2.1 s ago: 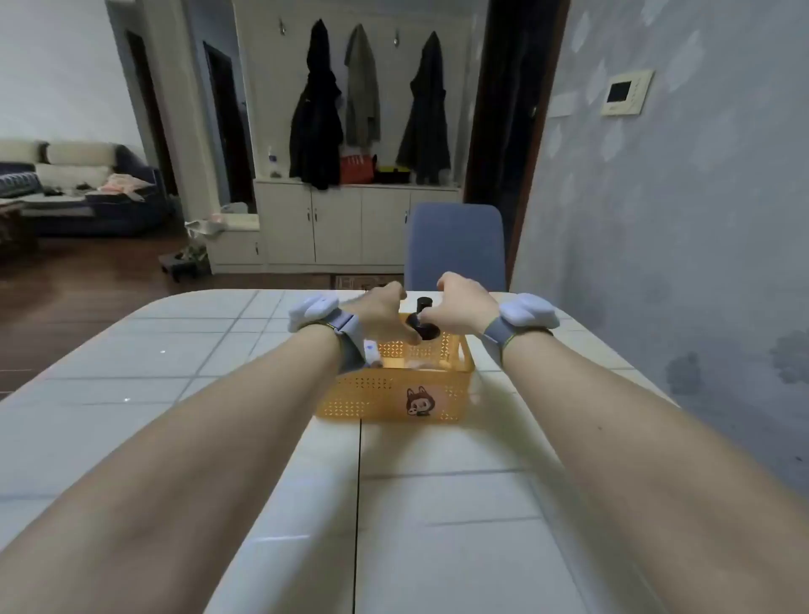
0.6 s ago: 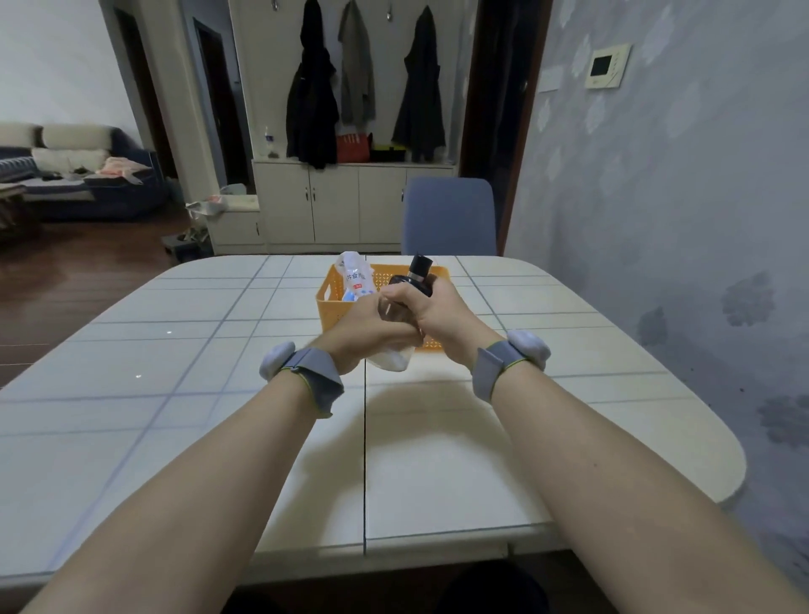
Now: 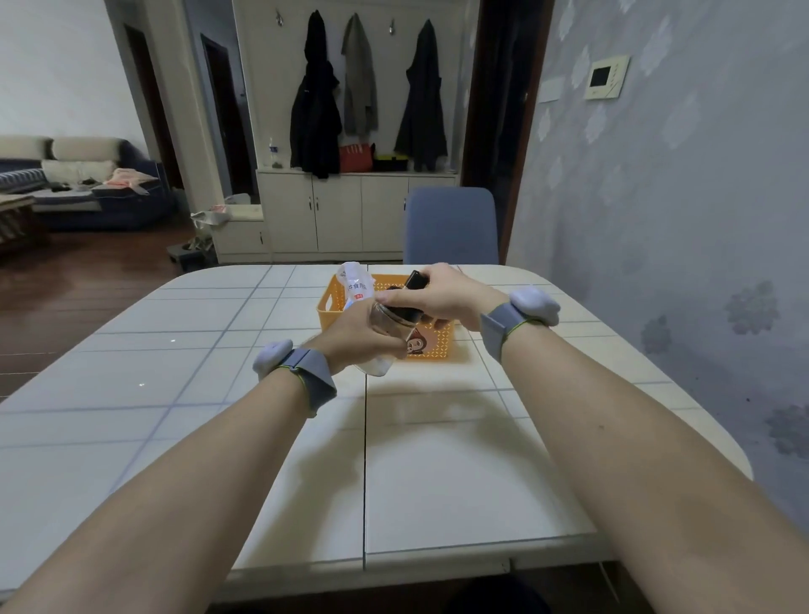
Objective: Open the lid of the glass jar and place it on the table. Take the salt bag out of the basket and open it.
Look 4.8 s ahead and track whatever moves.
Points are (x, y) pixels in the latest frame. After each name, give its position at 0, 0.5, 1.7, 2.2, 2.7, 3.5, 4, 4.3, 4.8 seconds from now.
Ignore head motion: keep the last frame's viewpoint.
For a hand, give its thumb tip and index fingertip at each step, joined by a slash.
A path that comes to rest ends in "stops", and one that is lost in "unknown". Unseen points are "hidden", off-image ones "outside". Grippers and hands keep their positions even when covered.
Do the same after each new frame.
clear glass jar: (383, 342) (386, 338) (419, 358) (427, 366) stops
black jar lid: (410, 296) (414, 289) hidden (464, 361) (464, 361) hidden hidden hidden hidden
white salt bag: (356, 284) (356, 284) (356, 284) (356, 284) (356, 284) (358, 287) (358, 271) (358, 268) (358, 249)
left hand: (408, 352)/(408, 322) (416, 349)/(406, 327) (431, 378)/(422, 352) (392, 368)/(399, 359) (371, 295)/(360, 294) (360, 275)/(347, 270) (352, 247)/(347, 249) (354, 242)/(347, 246) (351, 220)/(346, 225)
right hand: (375, 297)/(398, 300) (400, 295)/(407, 276) (406, 351)/(427, 328) (406, 338)/(425, 309) (389, 298)/(400, 295) (371, 314)/(378, 308) unknown

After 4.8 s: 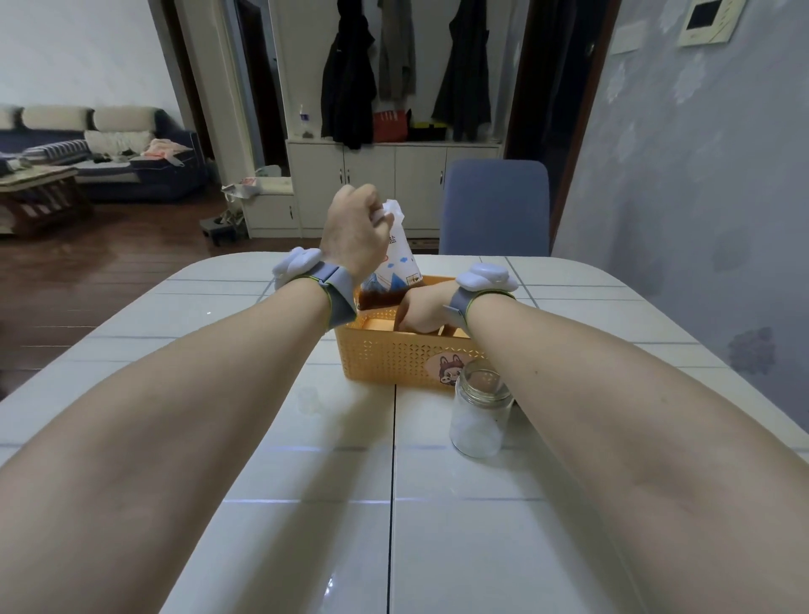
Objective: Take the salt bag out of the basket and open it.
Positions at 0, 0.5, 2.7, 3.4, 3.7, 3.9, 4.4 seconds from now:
white salt bag: (391, 260) (337, 255) (351, 558) (350, 613) (333, 595) (348, 542) (361, 478)
small white plastic spoon: hidden hidden (426, 305) (406, 361) (426, 332) (445, 329) (425, 303)
left hand: (381, 209)/(375, 217) (332, 172)/(322, 180) (372, 379)/(343, 375) (370, 386)/(363, 369) (367, 460)/(381, 388) (410, 492)/(384, 378) (405, 466)/(385, 386)
right hand: (401, 325)/(407, 322) (376, 344)/(397, 323) (418, 350)/(424, 342) (425, 407)/(435, 403) (412, 375)/(397, 382) (419, 372)/(391, 362) (417, 336)/(420, 341)

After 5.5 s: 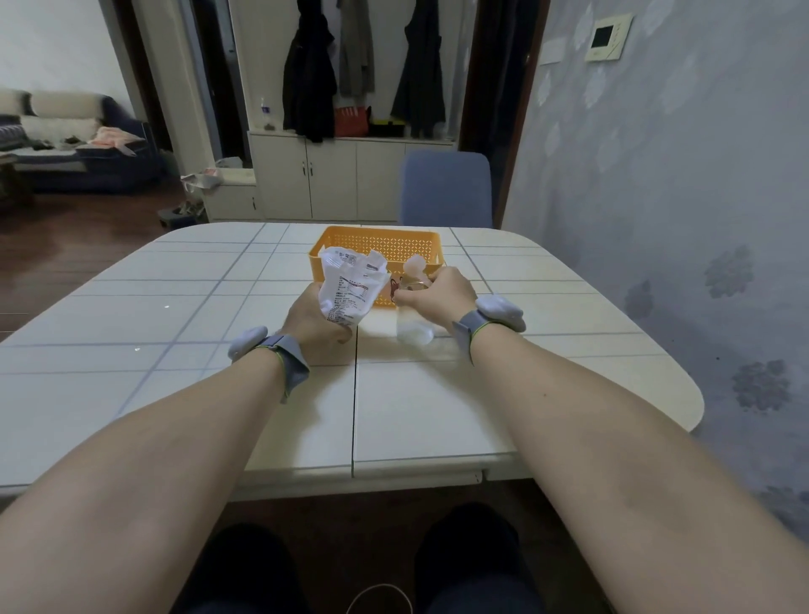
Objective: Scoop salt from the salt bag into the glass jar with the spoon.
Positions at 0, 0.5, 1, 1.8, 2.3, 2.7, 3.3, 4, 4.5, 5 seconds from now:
clear glass jar: (415, 315) (400, 307) stops
white salt bag: (350, 287) (340, 273) (320, 261) (339, 285) (343, 293) (354, 296) (346, 295) (347, 307) stops
small white plastic spoon: (418, 271) (383, 216) (346, 186) (360, 227) (380, 254) (397, 277) hidden hidden hidden hidden
left hand: (343, 335)/(337, 313) (344, 325)/(339, 296) (317, 284)/(332, 272) (338, 273)/(357, 298) (335, 284)/(352, 292) (340, 283)/(358, 286) (337, 276)/(358, 283) (339, 287)/(361, 297) (337, 285)/(356, 294) (340, 292)/(356, 300)
right hand: (394, 289)/(419, 298) (372, 240)/(387, 247) (354, 213)/(357, 213) (355, 254)/(365, 268) (356, 278)/(383, 282) (412, 283)/(404, 303) (388, 287)/(382, 300) (378, 289)/(388, 295) (378, 280)/(391, 285) (382, 280)/(394, 281)

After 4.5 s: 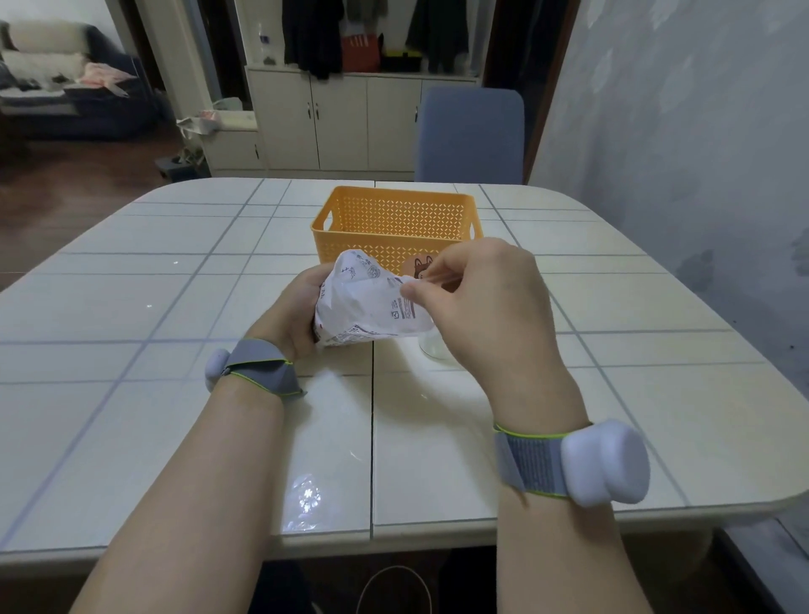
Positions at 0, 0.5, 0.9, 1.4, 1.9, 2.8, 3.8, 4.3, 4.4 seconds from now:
white salt bag: (365, 301) (365, 302) (363, 301) (361, 298) (355, 298) (360, 282) (360, 274) stops
small white plastic spoon: hidden hidden hidden hidden hidden (408, 265) (471, 279) stops
left hand: (347, 271)/(372, 283) (352, 279)/(373, 296) (348, 273)/(374, 286) (348, 267)/(370, 277) (342, 268)/(360, 276) (329, 265)/(352, 269) (323, 269)/(339, 271) (318, 268)/(345, 277) (320, 272)/(345, 274)
right hand: (405, 278)/(423, 284) (410, 277)/(427, 278) (417, 293)/(409, 309) (412, 294)/(421, 305) (412, 290)/(404, 307) (438, 274)/(433, 275) (511, 276)/(499, 278) (499, 269)/(489, 273) (500, 264)/(491, 273)

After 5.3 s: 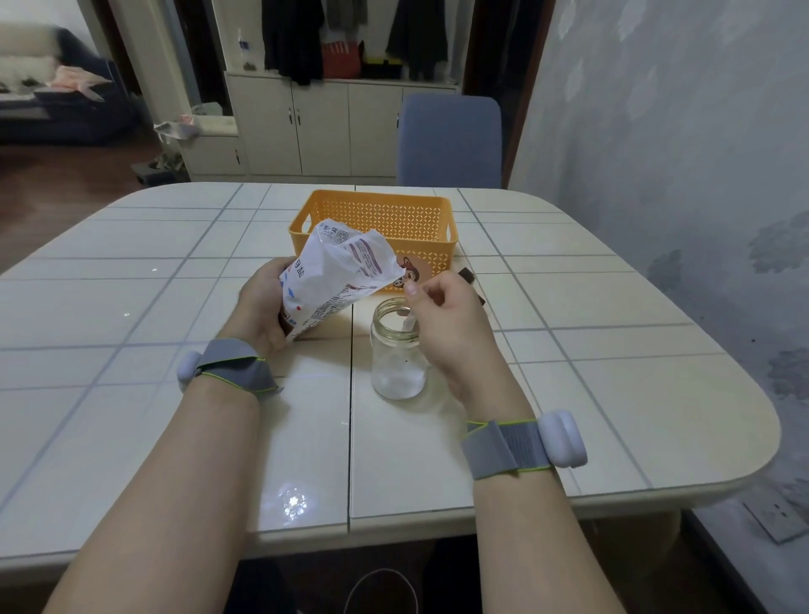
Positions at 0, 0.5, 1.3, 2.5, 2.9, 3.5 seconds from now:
white salt bag: (335, 273) (336, 278) (318, 286) (332, 280) stops
small white plastic spoon: (410, 314) (430, 245) hidden (430, 280) (430, 307) (436, 308)
left hand: (294, 268)/(307, 269) (299, 267)/(320, 271) (312, 255)/(340, 263) (303, 266)/(330, 274) (299, 267)/(305, 272) (301, 270)/(323, 277)
right hand: (411, 279)/(414, 301) (469, 188)/(461, 212) (359, 276)/(345, 290) (477, 278)/(474, 279) (467, 288)/(464, 291) (460, 296)/(456, 295)

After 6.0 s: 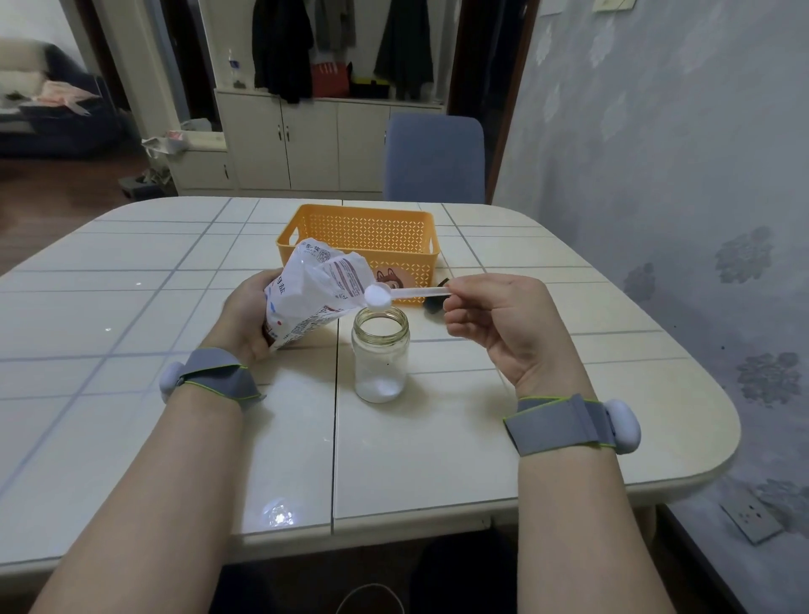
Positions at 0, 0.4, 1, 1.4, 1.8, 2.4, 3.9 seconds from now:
small white plastic spoon: (406, 294) (406, 311) (409, 316) (396, 264) hidden hidden (405, 314)
right hand: (449, 288)/(444, 292) (448, 300)/(443, 303) (448, 304)/(441, 306) (428, 262)/(423, 265) (344, 264)/(331, 279) (361, 271)/(356, 278) (445, 306)/(441, 312)

